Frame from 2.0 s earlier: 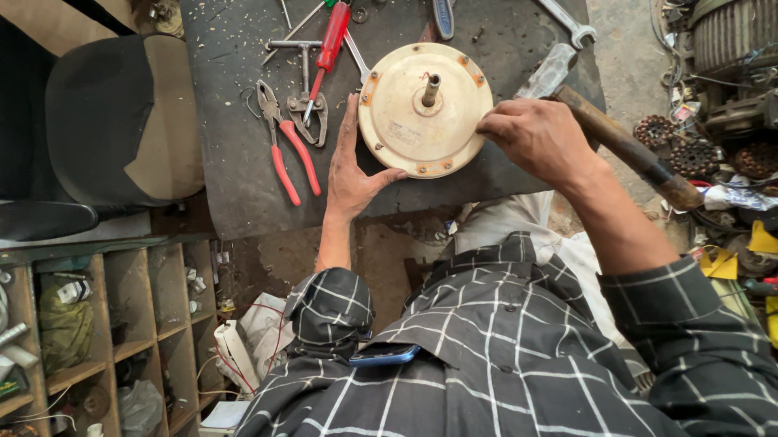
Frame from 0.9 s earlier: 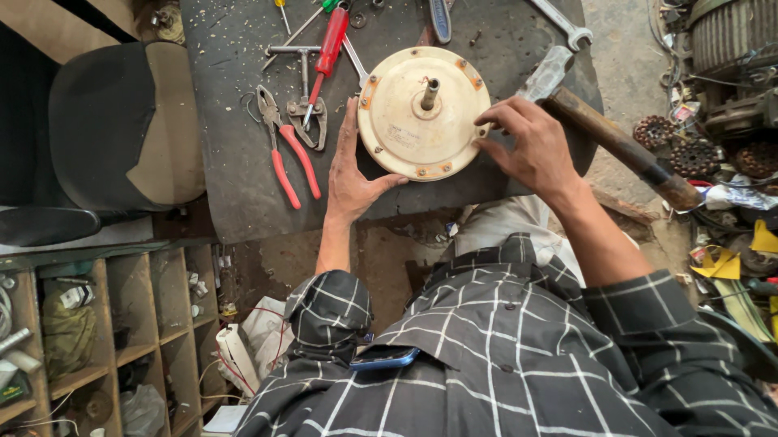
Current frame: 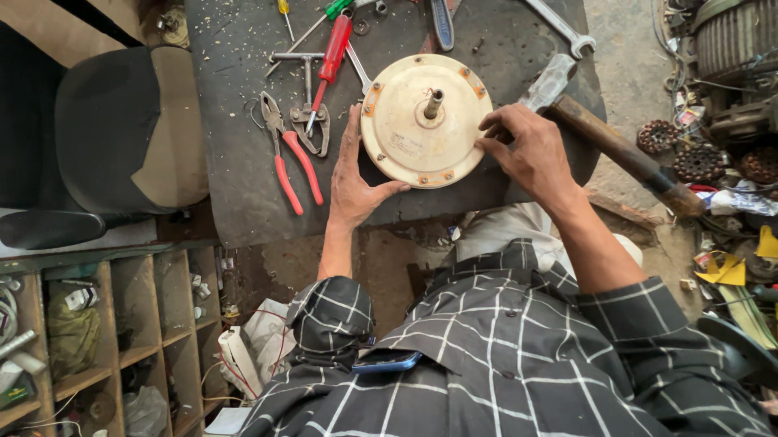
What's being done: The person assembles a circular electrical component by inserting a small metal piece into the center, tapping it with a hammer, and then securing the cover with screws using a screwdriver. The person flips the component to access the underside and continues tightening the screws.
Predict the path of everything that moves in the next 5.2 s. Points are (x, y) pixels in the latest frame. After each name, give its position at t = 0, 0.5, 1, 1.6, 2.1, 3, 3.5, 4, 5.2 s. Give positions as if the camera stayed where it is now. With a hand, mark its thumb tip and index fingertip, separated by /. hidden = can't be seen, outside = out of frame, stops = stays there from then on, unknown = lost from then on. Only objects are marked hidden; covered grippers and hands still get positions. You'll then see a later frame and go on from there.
round cream fan motor housing: (427, 121) (427, 121) (427, 121) (427, 122) (426, 120) (427, 120) (427, 121) (427, 121) (443, 108)
left hand: (413, 189)/(354, 107) (413, 188)/(354, 107) (412, 188)/(352, 106) (413, 189)/(351, 106) (412, 188)/(351, 106) (414, 188)/(352, 106) (413, 188)/(352, 106) (413, 188)/(353, 106) (435, 157)/(380, 99)
right hand: (481, 144)/(486, 127) (482, 145)/(484, 127) (482, 146)/(483, 125) (484, 144)/(486, 128) (482, 144)/(485, 128) (483, 144)/(482, 125) (483, 144)/(486, 129) (482, 145)/(487, 130) (454, 176)/(447, 164)

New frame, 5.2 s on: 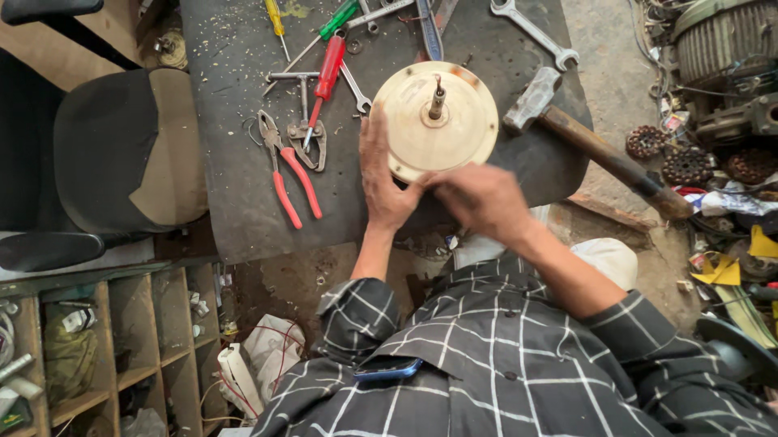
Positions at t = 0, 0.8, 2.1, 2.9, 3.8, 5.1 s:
small metal screw: (468, 59) (491, 56) (485, 142) stops
left hand: (430, 169)/(374, 115) (445, 182)/(385, 113) (445, 181)/(387, 114) unknown
right hand: (449, 186)/(442, 174) (501, 69)/(492, 55) (486, 141)/(489, 133) (489, 141)/(491, 127) stops

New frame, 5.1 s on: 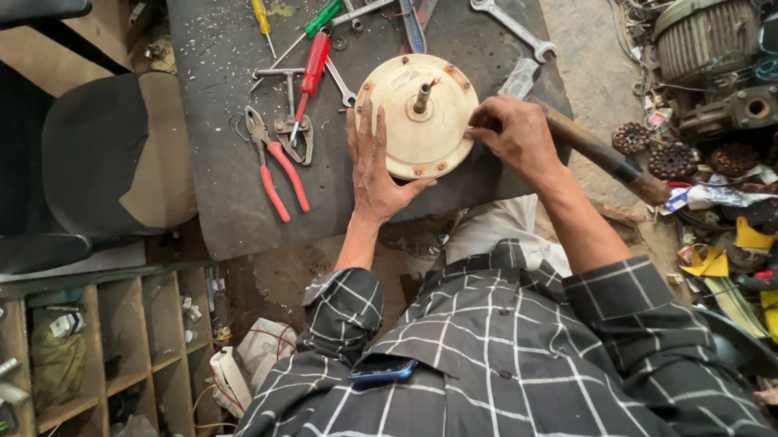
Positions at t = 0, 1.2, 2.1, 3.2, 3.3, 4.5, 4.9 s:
red-handled screwdriver: (311, 80) (311, 80) (311, 80) (304, 56) (366, 53) (494, 72) (497, 77)
right hand: (470, 133)/(476, 117) (471, 131)/(472, 115) (471, 130)/(475, 116) (491, 97)/(492, 70) (488, 90)/(507, 28) (503, 72)/(491, 13) (491, 82)/(492, 21)

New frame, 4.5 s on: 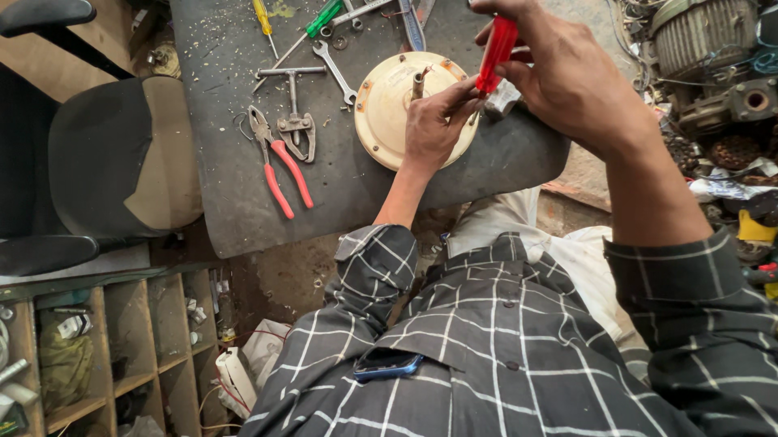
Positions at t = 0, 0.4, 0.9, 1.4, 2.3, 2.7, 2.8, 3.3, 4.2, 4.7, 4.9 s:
red-handled screwdriver: (492, 66) (496, 70) (503, 72) (499, 63) (507, 56) (502, 56) (502, 62) (506, 55) (498, 50) (495, 53) (503, 49)
left hand: (480, 99)/(480, 74) (476, 103)/(477, 76) (441, 179)/(422, 112) (449, 163)/(431, 117) stops
right hand: (501, 64)/(488, 6) (490, 75)/(490, 14) (491, 79)/(499, 10) (492, 69)/(490, 14) (512, 62)/(499, 6) (496, 64)/(488, 11) (498, 71)/(478, 16) (506, 67)/(487, 4) (493, 58)/outside (497, 58)/(485, 2) (488, 58)/outside

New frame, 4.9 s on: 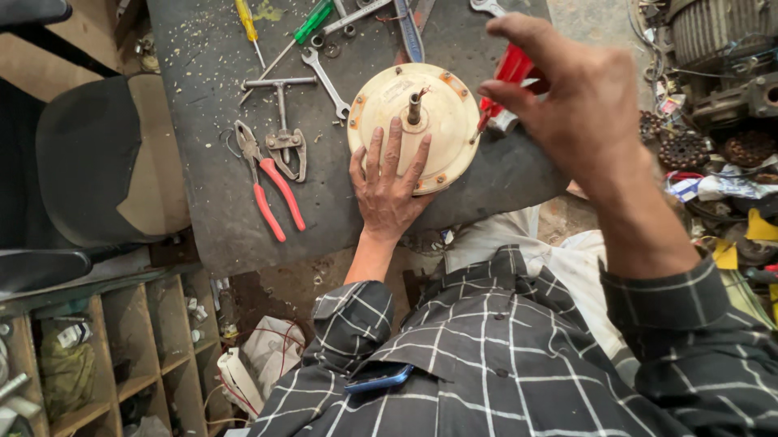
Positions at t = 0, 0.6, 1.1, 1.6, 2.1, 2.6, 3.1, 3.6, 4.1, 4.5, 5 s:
red-handled screwdriver: (506, 78) (492, 94) (506, 76) (583, 96) (497, 134) (455, 142) (436, 182) (405, 160) (399, 160) (423, 164) (429, 153)
left hand: (445, 179)/(428, 137) (446, 180)/(428, 135) (448, 178)/(422, 133) (424, 196)/(403, 137) (434, 190)/(401, 131) (433, 187)/(395, 127) (434, 185)/(395, 128) (432, 180)/(398, 133) (434, 181)/(396, 135) (434, 184)/(392, 131) (435, 182)/(391, 130)
right hand: (489, 86)/(497, 25) (476, 102)/(472, 48) (491, 83)/(508, 28) (562, 94)/(637, 47) (474, 140)/(521, 87) (434, 154)/(462, 94) (427, 192)/(425, 153) (390, 178)/(378, 136) (388, 159)/(386, 138) (411, 170)/(406, 161) (429, 156)/(420, 175)

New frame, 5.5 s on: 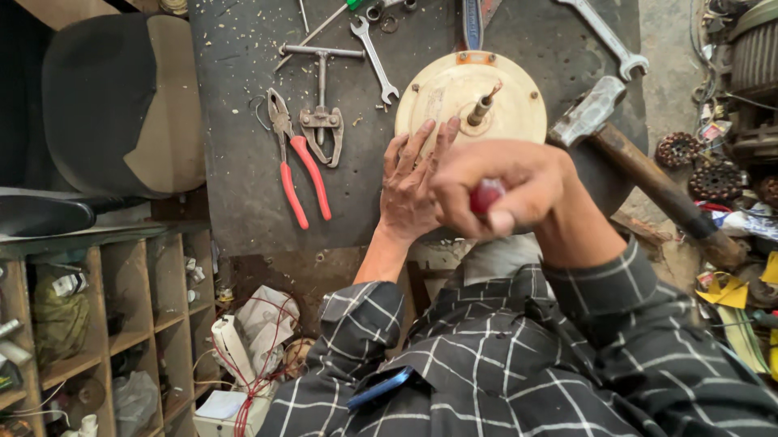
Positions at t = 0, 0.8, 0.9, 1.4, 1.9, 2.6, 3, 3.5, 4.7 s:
red-handled screwdriver: (486, 197) (484, 212) (480, 176) (503, 164) (504, 215) (494, 180) (508, 176) (672, 218) (614, 263)
left hand: (468, 177)/(449, 128) (468, 184)/(445, 127) (475, 188)/(448, 133) (479, 186)/(446, 125) (463, 186)/(446, 125) (477, 183)/(451, 128) (475, 182)/(444, 125) (516, 202)/(496, 142) (413, 115)/(377, 80)
right hand: (500, 227)/(483, 234) (477, 205)/(456, 178) (489, 185)/(471, 188) (516, 174)/(492, 156) (474, 207)/(472, 173) (512, 198)/(490, 203) (506, 187)/(486, 161) outside/(724, 202) (632, 284)/(637, 254)

